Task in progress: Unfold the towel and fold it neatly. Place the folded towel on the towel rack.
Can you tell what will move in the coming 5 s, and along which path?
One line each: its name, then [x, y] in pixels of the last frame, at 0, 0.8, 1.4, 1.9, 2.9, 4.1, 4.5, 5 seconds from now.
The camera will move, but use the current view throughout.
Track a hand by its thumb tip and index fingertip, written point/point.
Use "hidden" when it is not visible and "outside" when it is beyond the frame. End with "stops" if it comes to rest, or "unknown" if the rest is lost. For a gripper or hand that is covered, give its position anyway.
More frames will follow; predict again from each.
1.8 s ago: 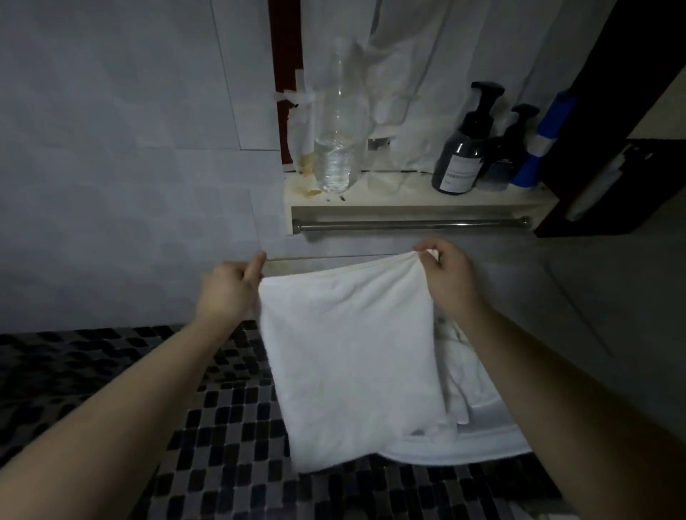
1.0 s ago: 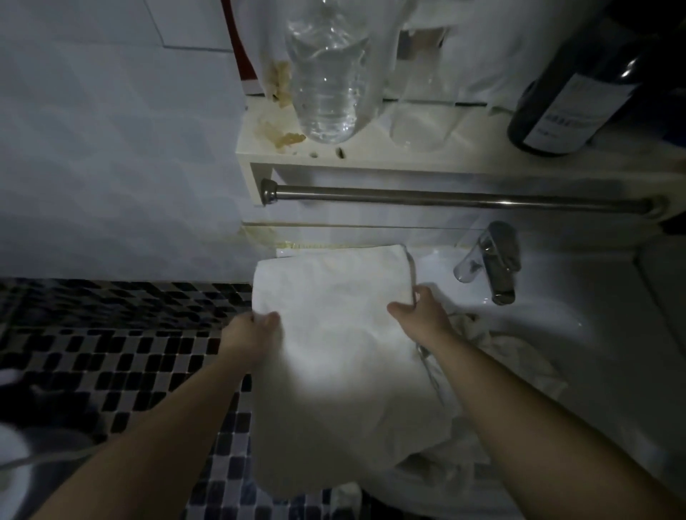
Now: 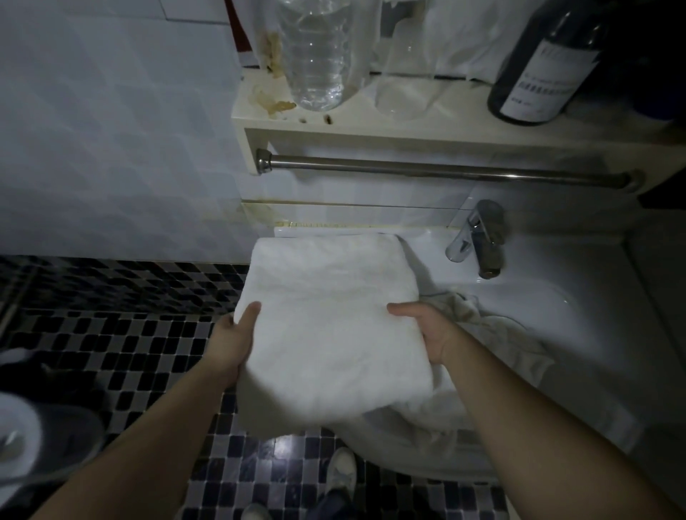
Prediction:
white towel: [330, 327] [359, 285] [441, 259] [540, 515] hidden hidden hidden hidden
left hand: [258, 302]/[251, 317] [269, 229]/[256, 259] [366, 181]/[353, 198] [503, 334]/[479, 323] unknown
right hand: [384, 316]/[376, 316] [440, 253]/[439, 247] [573, 266]/[575, 261] outside unknown

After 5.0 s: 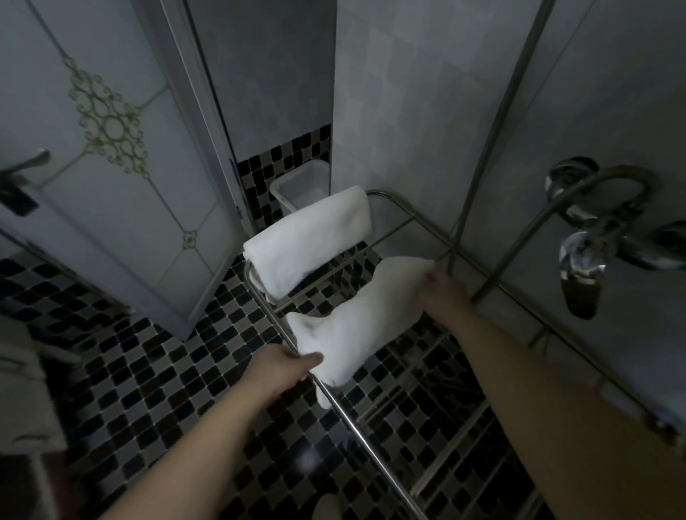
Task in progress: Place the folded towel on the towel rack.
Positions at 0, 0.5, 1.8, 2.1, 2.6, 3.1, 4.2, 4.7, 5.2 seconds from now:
white towel: [367, 317] [358, 321] [389, 295] [382, 291] [387, 301] [392, 287] [375, 283] [378, 295] [374, 286]
left hand: [321, 353]/[309, 371] [346, 355]/[340, 316] [353, 326]/[334, 322] [321, 313]/[322, 313] [362, 301]/[335, 308] [348, 315]/[347, 306] [323, 307]/[318, 313] [323, 316]/[298, 311] [318, 315]/[315, 316]
right hand: [416, 284]/[422, 270] [363, 324]/[377, 294] [415, 234]/[416, 226] [405, 248]/[414, 234] [402, 254]/[415, 245] [436, 249]/[432, 255] [417, 227]/[404, 228] [410, 239]/[419, 247] [404, 245]/[411, 239]

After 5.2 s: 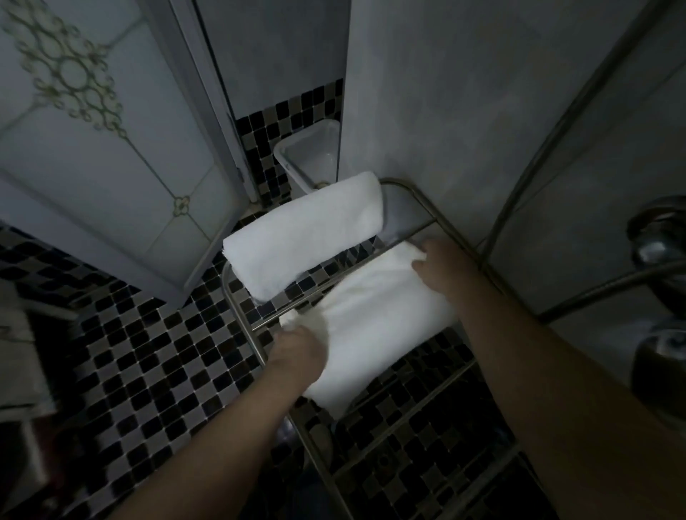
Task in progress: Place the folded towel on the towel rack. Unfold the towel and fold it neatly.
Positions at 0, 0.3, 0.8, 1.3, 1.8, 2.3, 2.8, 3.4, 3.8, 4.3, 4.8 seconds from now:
white towel: [370, 322] [372, 328] [380, 342] [371, 340] [374, 361] [283, 369] [283, 369] hidden hidden hidden hidden
left hand: [301, 343]/[299, 338] [304, 343]/[294, 337] [348, 375]/[348, 328] [299, 389]/[305, 350] [350, 367]/[317, 313] [184, 335]/[143, 275] outside outside outside outside outside
right hand: [415, 258]/[425, 249] [431, 264]/[431, 257] [396, 348]/[386, 314] [423, 292]/[423, 281] [390, 341]/[370, 280] [220, 302]/[220, 235] outside outside outside outside outside

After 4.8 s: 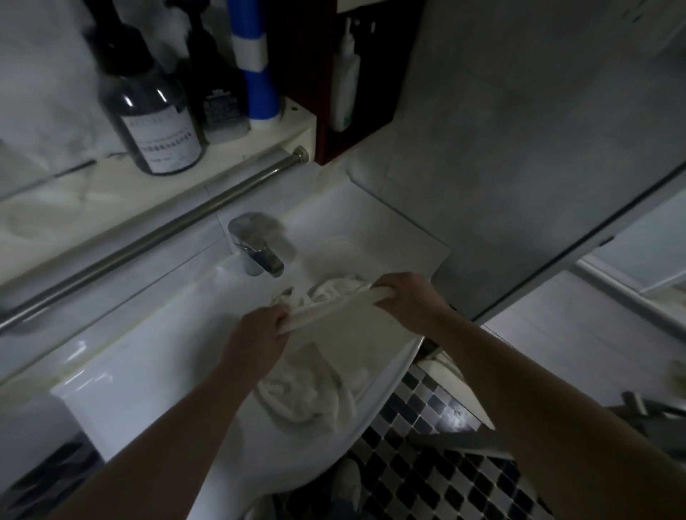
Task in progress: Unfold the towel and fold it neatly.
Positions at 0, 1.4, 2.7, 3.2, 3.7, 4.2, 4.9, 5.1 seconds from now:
white towel with red logo: [327, 352] [331, 319] [310, 351] [326, 335] [333, 340] [335, 345] [327, 353] [325, 356]
left hand: [283, 331]/[280, 327] [244, 290]/[245, 288] [339, 319]/[323, 311] [284, 310]/[282, 328] [348, 285]/[357, 279] [312, 342]/[293, 364] [319, 340]/[322, 340] [317, 345]/[315, 338]
right hand: [374, 298]/[371, 293] [462, 244]/[456, 234] [336, 307]/[336, 296] [396, 280]/[398, 254] [356, 302]/[366, 252] [378, 311]/[374, 292] [329, 346]/[321, 318] [327, 349]/[322, 323]

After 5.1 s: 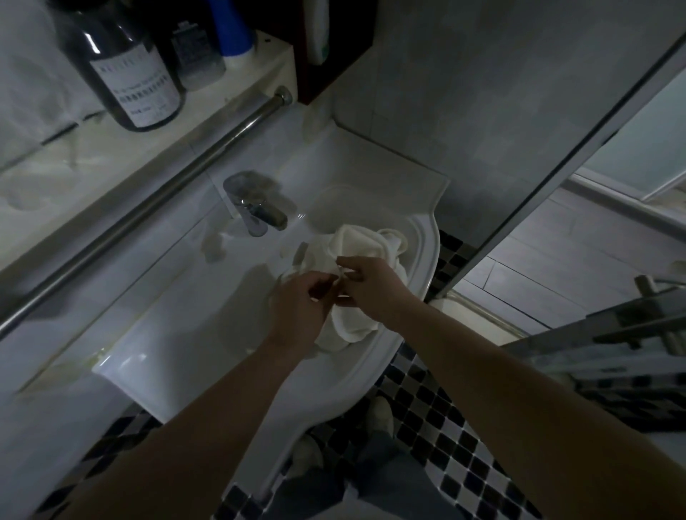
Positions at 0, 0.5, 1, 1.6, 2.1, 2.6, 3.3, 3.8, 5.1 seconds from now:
white towel with red logo: [343, 300] [342, 298] [352, 287] [369, 231] [364, 225] [351, 250] [354, 253] [356, 253] [343, 266]
left hand: [336, 283]/[332, 277] [316, 285]/[338, 274] [362, 247]/[359, 234] [348, 159]/[319, 193] [262, 228]/[240, 249] [257, 256]/[244, 281] [266, 300]/[267, 310] [261, 298]/[266, 295] [299, 323]/[283, 316]
right hand: [345, 286]/[336, 264] [346, 279]/[342, 265] [375, 229]/[375, 221] [434, 73]/[439, 63] [490, 9]/[490, 10] [440, 102]/[447, 93] [428, 108]/[430, 98] [434, 111]/[435, 102] [351, 207]/[350, 210]

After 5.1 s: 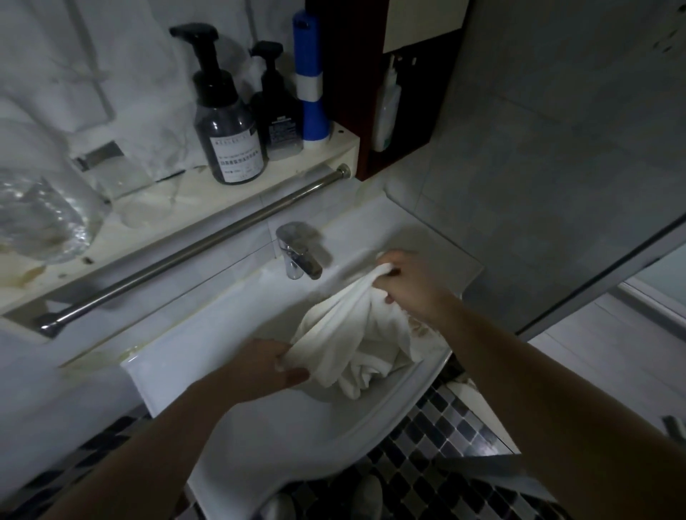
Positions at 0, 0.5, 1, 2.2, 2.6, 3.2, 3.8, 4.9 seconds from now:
white towel with red logo: [359, 327] [351, 322] [362, 324] [352, 309] [350, 317] [357, 346] [355, 335] [368, 340]
left hand: [307, 370]/[295, 359] [263, 322]/[258, 334] [302, 338]/[297, 331] [273, 297]/[271, 313] [304, 274]/[307, 303] [348, 291]/[356, 296] [339, 295]/[345, 298] [322, 310]/[312, 304]
right hand: [378, 276]/[376, 279] [396, 263]/[391, 265] [374, 262]/[361, 253] [401, 233]/[403, 222] [365, 265]/[369, 253] [353, 295]/[359, 295] [393, 309]/[389, 304] [434, 322]/[427, 315]

